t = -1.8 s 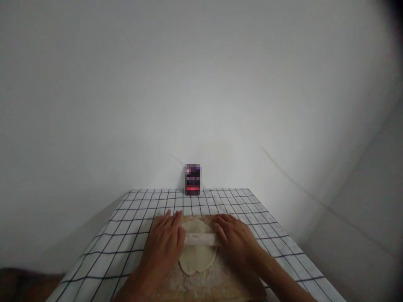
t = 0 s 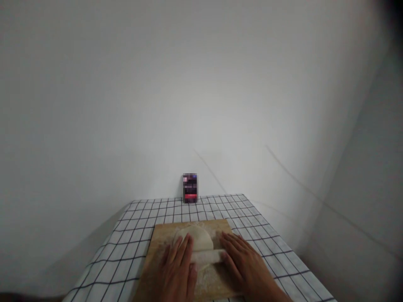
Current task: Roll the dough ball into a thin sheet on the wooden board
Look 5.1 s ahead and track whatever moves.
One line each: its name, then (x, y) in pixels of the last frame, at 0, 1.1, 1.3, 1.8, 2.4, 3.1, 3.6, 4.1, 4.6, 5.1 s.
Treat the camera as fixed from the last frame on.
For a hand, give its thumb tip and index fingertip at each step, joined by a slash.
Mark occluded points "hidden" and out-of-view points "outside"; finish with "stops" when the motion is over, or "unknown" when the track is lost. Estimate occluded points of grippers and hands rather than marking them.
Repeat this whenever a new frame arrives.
floured wooden rolling pin: (204, 258) (207, 252) (209, 265) (203, 243) (207, 265) (205, 246) (207, 264) (206, 247) (207, 259) (204, 246)
left hand: (193, 269)/(196, 241) (194, 253)/(194, 231) (196, 268)/(196, 240) (189, 241)/(191, 230) (192, 260)/(195, 236) (191, 238)/(192, 225) (193, 264)/(196, 240) (193, 238)/(194, 228) (196, 257)/(195, 233) (193, 238)/(193, 226)
right hand: (222, 254)/(216, 241) (221, 241)/(215, 236) (225, 262)/(219, 248) (213, 223)/(216, 230) (223, 267)/(217, 254) (216, 226)/(215, 229) (223, 263)/(216, 251) (214, 227)/(213, 229) (222, 248)/(215, 239) (214, 223)/(213, 228)

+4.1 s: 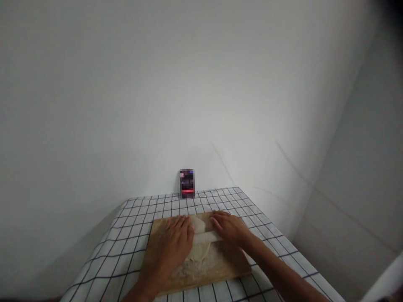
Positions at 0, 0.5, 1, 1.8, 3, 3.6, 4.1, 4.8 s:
floured wooden rolling pin: (203, 237) (205, 248) (202, 236) (202, 272) (222, 227) (202, 237) (193, 233) (196, 248)
left hand: (191, 229)/(192, 220) (195, 247)/(193, 225) (191, 230)/(191, 219) (183, 245)/(195, 234) (196, 220)/(197, 220) (168, 206)/(175, 206) (174, 217)/(179, 213) (176, 239)/(180, 224)
right hand: (211, 219)/(210, 221) (219, 237)/(213, 230) (211, 215)/(210, 219) (212, 273)/(220, 254) (225, 237)/(232, 243) (212, 242)/(223, 245) (202, 214)/(201, 217) (212, 238)/(207, 229)

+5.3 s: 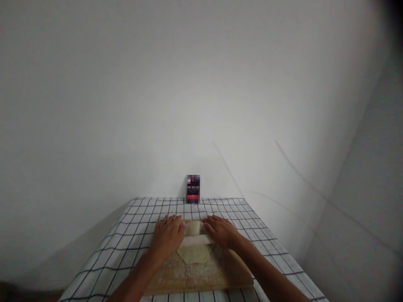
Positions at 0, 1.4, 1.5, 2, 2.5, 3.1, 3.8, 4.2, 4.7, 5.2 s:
floured wooden rolling pin: (197, 240) (198, 241) (197, 241) (201, 254) (199, 243) (198, 248) (197, 241) (198, 244) (199, 257) (196, 240)
left hand: (181, 224)/(183, 220) (181, 229)/(185, 224) (181, 229)/(184, 223) (188, 256)/(191, 236) (187, 230)/(187, 220) (187, 235)/(188, 223) (183, 229)/(185, 223) (184, 231)/(184, 221) (185, 255)/(187, 236) (185, 231)/(184, 221)
right hand: (205, 223)/(202, 224) (206, 221)/(205, 225) (207, 221)/(204, 223) (216, 247)/(211, 239) (209, 226)/(206, 224) (212, 238)/(209, 235) (206, 221)/(205, 219) (210, 228)/(209, 220) (211, 257)/(209, 239) (204, 218)/(204, 224)

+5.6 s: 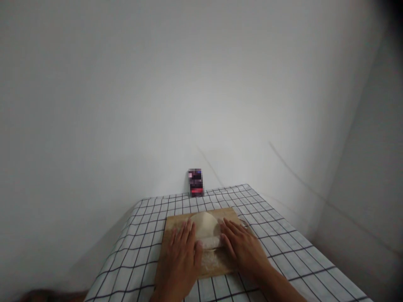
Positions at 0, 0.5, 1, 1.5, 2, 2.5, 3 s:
floured wooden rolling pin: (210, 242) (205, 230) (208, 233) (204, 253) (203, 243) (220, 228) (242, 216)
left hand: (198, 244)/(196, 225) (192, 225)/(191, 216) (197, 236)/(196, 220) (202, 216)/(202, 212) (210, 222)/(217, 216) (198, 237)/(196, 232) (220, 229)/(211, 215)
right hand: (222, 236)/(217, 226) (211, 211)/(211, 215) (216, 216)/(211, 213) (223, 230)/(227, 239) (217, 215)/(226, 227) (233, 210)/(243, 227) (252, 208)/(259, 226)

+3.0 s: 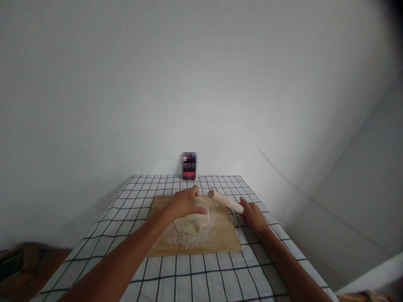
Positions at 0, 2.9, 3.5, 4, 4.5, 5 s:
floured wooden rolling pin: (229, 204) hidden hidden (233, 205) (201, 223) (193, 218)
left hand: (205, 212)/(199, 199) (182, 160)/(180, 160) (184, 157)/(181, 158) (181, 158)/(180, 158) (183, 188)/(187, 189) (176, 208)/(179, 198)

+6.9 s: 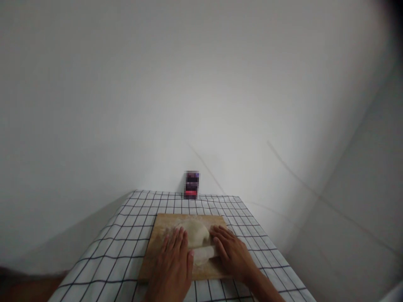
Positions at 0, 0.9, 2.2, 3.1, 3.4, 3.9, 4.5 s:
floured wooden rolling pin: (200, 253) (200, 242) (198, 234) (201, 238) (201, 234) (207, 242) (203, 237)
left hand: (192, 253)/(189, 234) (188, 242)/(189, 224) (180, 240)/(187, 227) (194, 241)/(192, 229) (190, 236)/(191, 230) (201, 248)/(198, 229) (197, 238)/(197, 224)
right hand: (215, 239)/(209, 235) (210, 224)/(204, 218) (209, 215)/(201, 214) (208, 219)/(202, 217) (204, 215)/(198, 214) (219, 231)/(212, 227) (212, 220)/(206, 216)

